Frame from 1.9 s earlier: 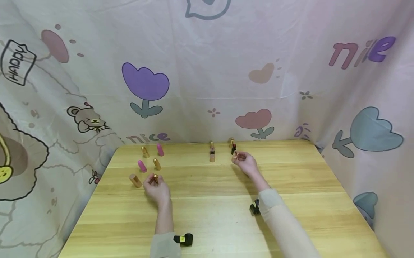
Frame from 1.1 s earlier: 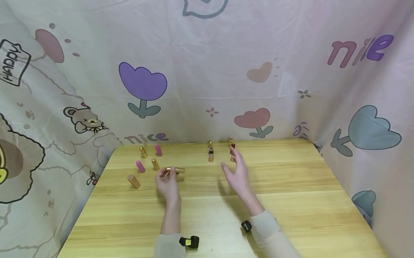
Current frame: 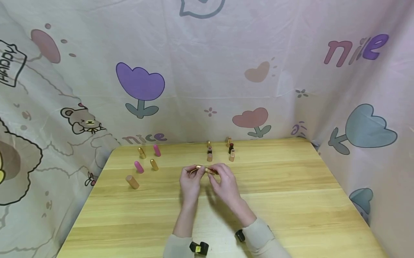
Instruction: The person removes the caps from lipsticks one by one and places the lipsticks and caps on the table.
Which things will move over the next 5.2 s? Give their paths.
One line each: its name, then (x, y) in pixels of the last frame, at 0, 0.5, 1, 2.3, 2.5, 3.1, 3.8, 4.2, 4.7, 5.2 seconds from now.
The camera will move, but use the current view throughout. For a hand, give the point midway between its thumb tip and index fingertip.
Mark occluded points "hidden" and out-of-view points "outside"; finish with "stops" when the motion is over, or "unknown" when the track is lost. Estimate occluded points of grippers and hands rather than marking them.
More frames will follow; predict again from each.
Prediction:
gold lipstick cap: (199, 167) (199, 168) (199, 167) (198, 156) (202, 156) (210, 163) (210, 165) stops
gold lipstick tube: (211, 171) (210, 173) (211, 172) (233, 156) (235, 154) (234, 160) (234, 163) stops
left hand: (196, 168) (196, 169) (196, 169) (196, 158) (201, 157) (207, 166) (207, 168) (207, 168) (198, 160) (159, 154)
right hand: (205, 173) (205, 174) (205, 174) (227, 157) (229, 156) (229, 163) (230, 167) stops

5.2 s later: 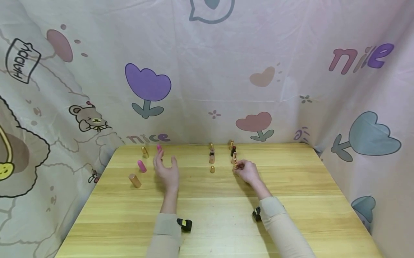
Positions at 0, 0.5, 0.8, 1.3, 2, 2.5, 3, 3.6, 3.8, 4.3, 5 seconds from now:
gold lipstick cap: (155, 162) (155, 162) (155, 162) (153, 162) (159, 165) (174, 165) (191, 165) (205, 167) (206, 167) (207, 167) (191, 163)
gold lipstick tube: (157, 167) (157, 167) (156, 166) (155, 167) (168, 167) (183, 166) (201, 168) (216, 171) (217, 172) (217, 173) (226, 169)
left hand: (163, 154) (150, 160) (150, 162) (149, 163) (155, 165) (170, 165) (187, 166) (202, 167) (204, 168) (204, 168) (186, 164)
right hand: (232, 170) (231, 171) (231, 171) (232, 168) (233, 160) (221, 162) (212, 168) (212, 173) (212, 174) (212, 175) (222, 171)

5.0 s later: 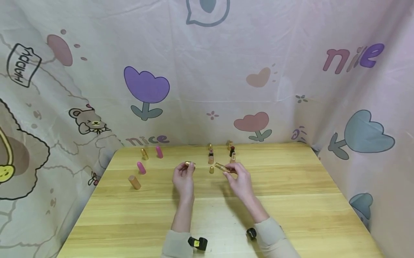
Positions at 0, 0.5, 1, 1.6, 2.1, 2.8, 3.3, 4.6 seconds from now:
gold lipstick cap: (190, 163) (200, 165) (210, 172) (212, 177) stops
gold lipstick tube: (224, 169) (236, 165) (238, 169) (238, 175) stops
left hand: (185, 164) (198, 166) (207, 174) (209, 181) (209, 181) (173, 154) (151, 147) (154, 151)
right hand: (221, 171) (229, 166) (233, 172) (233, 179) (233, 180) (233, 180) (232, 180) (232, 177)

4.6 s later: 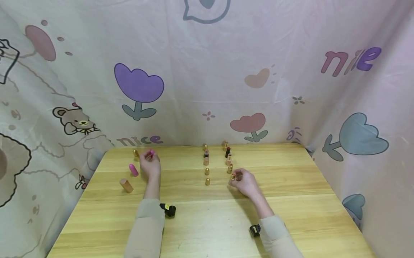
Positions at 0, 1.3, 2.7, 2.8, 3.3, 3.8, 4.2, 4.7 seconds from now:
pink lipstick cap: (151, 153) (172, 163) (193, 168) (194, 169) (194, 169) (187, 168) (175, 167) (189, 170)
pink lipstick tube: (154, 156) (182, 166) (202, 174) (203, 175) (203, 175) (206, 176) (211, 175) (221, 171)
left hand: (147, 153) (166, 164) (188, 170) (190, 170) (190, 170) (180, 168) (168, 167) (184, 170)
right hand: (228, 179) (213, 165) (197, 176) (197, 176) (197, 176) (201, 178) (206, 177) (216, 174)

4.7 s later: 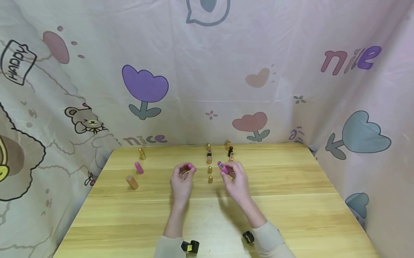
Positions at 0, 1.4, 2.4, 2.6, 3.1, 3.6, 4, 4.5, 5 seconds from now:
pink lipstick cap: (192, 167) (210, 187) stops
pink lipstick tube: (223, 168) (238, 185) stops
left hand: (188, 167) (207, 191) (203, 188) (194, 180) (148, 166) (118, 178) (124, 181) (127, 182) (128, 179)
right hand: (218, 171) (232, 191) (233, 193) (233, 193) (233, 193) (233, 193) (232, 193) (232, 193) (235, 185)

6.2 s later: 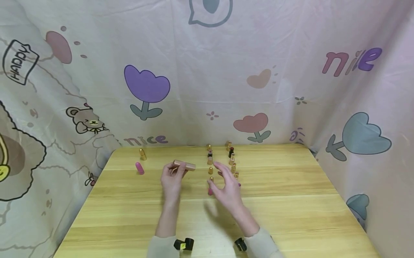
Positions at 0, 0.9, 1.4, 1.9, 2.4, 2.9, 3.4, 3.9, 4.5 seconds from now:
rose-gold square lipstick cap: (179, 163) (199, 167) (200, 167) (182, 164) (189, 165) (203, 180) (209, 197) (209, 202) (208, 204)
rose-gold square lipstick tube: (190, 166) (209, 175) (209, 175) (213, 176) (223, 173) (242, 177) (243, 192) (241, 198) (241, 200)
left hand: (177, 165) (196, 169) (195, 168) (177, 164) (187, 167) (201, 183) (207, 202) (206, 208) (202, 204)
right hand: (207, 174) (204, 177) (205, 177) (210, 180) (221, 176) (236, 182) (237, 198) (236, 206) (236, 208)

